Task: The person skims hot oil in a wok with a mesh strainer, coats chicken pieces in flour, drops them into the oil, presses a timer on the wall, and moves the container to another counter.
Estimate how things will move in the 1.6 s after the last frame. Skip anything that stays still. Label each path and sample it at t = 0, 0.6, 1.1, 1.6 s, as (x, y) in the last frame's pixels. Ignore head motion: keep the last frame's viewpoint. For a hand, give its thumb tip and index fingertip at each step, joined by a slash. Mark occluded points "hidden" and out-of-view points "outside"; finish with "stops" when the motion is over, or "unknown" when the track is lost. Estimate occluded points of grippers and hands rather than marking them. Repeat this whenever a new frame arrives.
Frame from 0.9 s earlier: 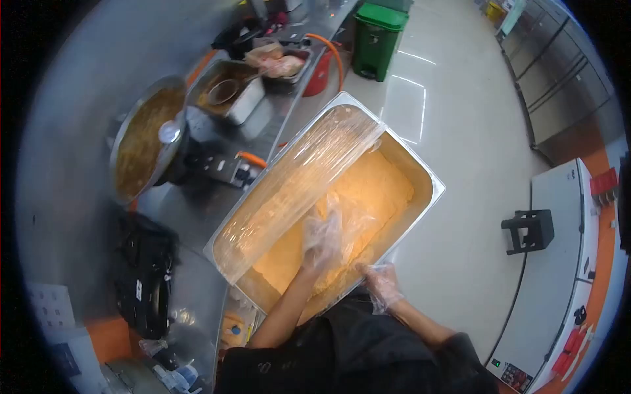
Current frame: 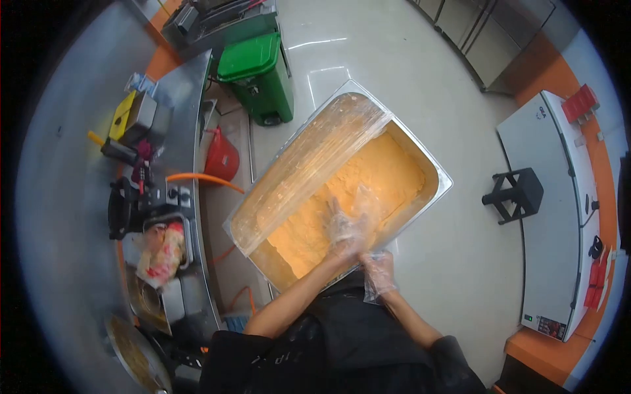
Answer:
large steel tray of orange flour with plastic wrap: (337, 192) (323, 98) (295, 90) (250, 124)
left hand: (361, 214)/(338, 201) (345, 113)/(347, 118) (265, 129)/(270, 132) (270, 167)/(270, 167)
right hand: (360, 252)/(361, 257) (360, 123)/(362, 130) (327, 101)/(329, 106) (271, 104)/(275, 110)

